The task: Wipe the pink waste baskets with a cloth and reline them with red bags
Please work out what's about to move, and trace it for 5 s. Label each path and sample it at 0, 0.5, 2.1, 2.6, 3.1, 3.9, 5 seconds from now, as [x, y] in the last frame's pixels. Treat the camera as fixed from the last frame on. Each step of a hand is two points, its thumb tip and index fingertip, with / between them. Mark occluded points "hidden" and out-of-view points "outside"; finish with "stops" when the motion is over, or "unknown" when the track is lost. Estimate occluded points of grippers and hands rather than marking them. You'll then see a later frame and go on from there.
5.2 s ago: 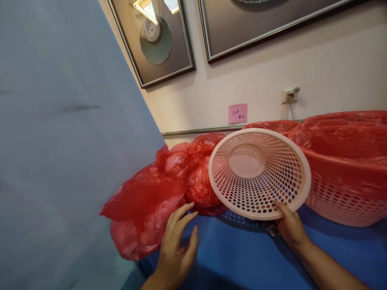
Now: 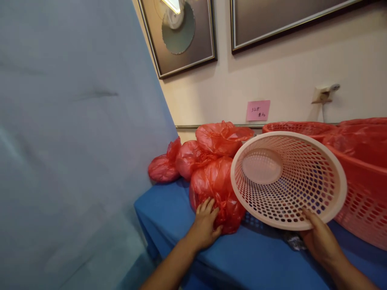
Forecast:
pink perforated waste basket: [287, 180] [289, 179] [286, 177] [286, 176] [286, 176] [284, 176] [276, 178]
red plastic bag with white and purple contents: [216, 193] [217, 194] hidden hidden [221, 222] hidden [185, 190]
left hand: [221, 229]/[224, 209] [208, 187]/[203, 182] unknown

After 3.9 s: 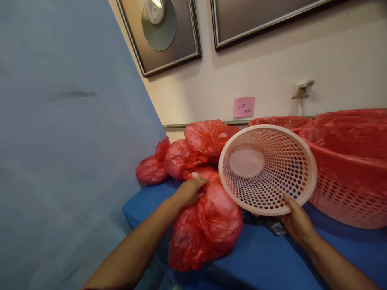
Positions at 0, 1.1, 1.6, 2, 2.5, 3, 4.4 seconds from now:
pink perforated waste basket: [267, 169] [260, 172] [255, 178] [237, 183] [233, 170] [255, 185] [244, 177]
gray cleaning cloth: [276, 227] [276, 227] [276, 227] [276, 227] [273, 205] [295, 227] [267, 203]
right hand: [280, 194]/[274, 190] [278, 195]/[273, 191] [276, 206]/[276, 193] [243, 244]/[276, 221] [257, 205]/[261, 188] [322, 259]/[318, 242] [270, 210]/[269, 189]

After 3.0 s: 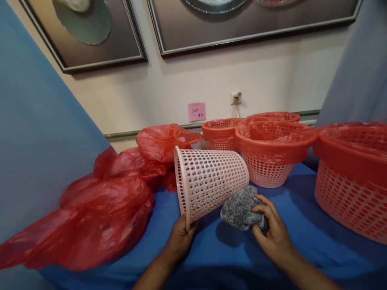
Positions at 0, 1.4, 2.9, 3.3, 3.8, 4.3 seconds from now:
pink perforated waste basket: [209, 182] [199, 177] hidden [198, 175] [199, 171] hidden
gray cleaning cloth: [242, 208] [221, 195] [205, 208] [232, 182] [212, 205] [232, 182]
left hand: [201, 220]/[205, 214] [205, 211]/[207, 196] unknown
right hand: [257, 224]/[253, 212] [222, 201]/[218, 182] [218, 218]/[208, 202] [234, 183]/[232, 167] [222, 220]/[213, 196] [234, 182]/[231, 167]

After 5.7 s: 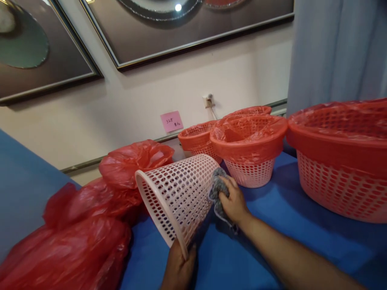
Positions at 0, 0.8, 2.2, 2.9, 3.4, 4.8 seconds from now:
gray cleaning cloth: [220, 194] [225, 196] [207, 211] [205, 227] [224, 195] [205, 210]
left hand: [196, 240]/[200, 222] [197, 247]/[203, 225] [203, 251]/[208, 230] [206, 248]/[206, 232] [204, 254]/[203, 228] [198, 256]/[205, 237]
right hand: [221, 194]/[216, 179] [224, 186]/[222, 175] [214, 223]/[204, 204] [212, 252]/[197, 230] [224, 188]/[222, 178] [212, 228]/[201, 205]

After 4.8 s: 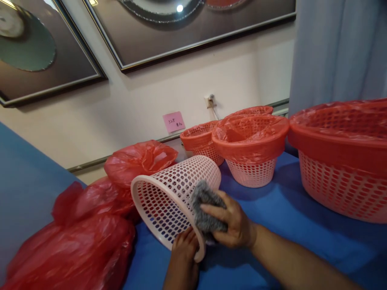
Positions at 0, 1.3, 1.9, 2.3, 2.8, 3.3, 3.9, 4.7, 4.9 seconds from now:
pink perforated waste basket: [175, 197] [176, 201] [178, 202] [172, 199] [177, 205] [178, 205] [177, 202] [179, 204] [179, 206]
gray cleaning cloth: [207, 209] [222, 189] [225, 186] [198, 228] [226, 194] [215, 202] [207, 225] [213, 218] [225, 189]
left hand: [201, 253]/[207, 235] [199, 249]/[206, 227] [200, 252]/[209, 231] [205, 253]/[202, 229] [207, 260]/[214, 234] [207, 257]/[212, 232] [207, 261]/[211, 234] [211, 260]/[215, 234] [209, 261]/[215, 234]
right hand: [214, 225]/[203, 203] [221, 192]/[219, 177] [223, 185]/[221, 175] [209, 248]/[194, 226] [223, 183]/[221, 178] [218, 207]/[214, 188] [215, 248]/[203, 221] [218, 238]/[210, 213] [224, 188]/[223, 176]

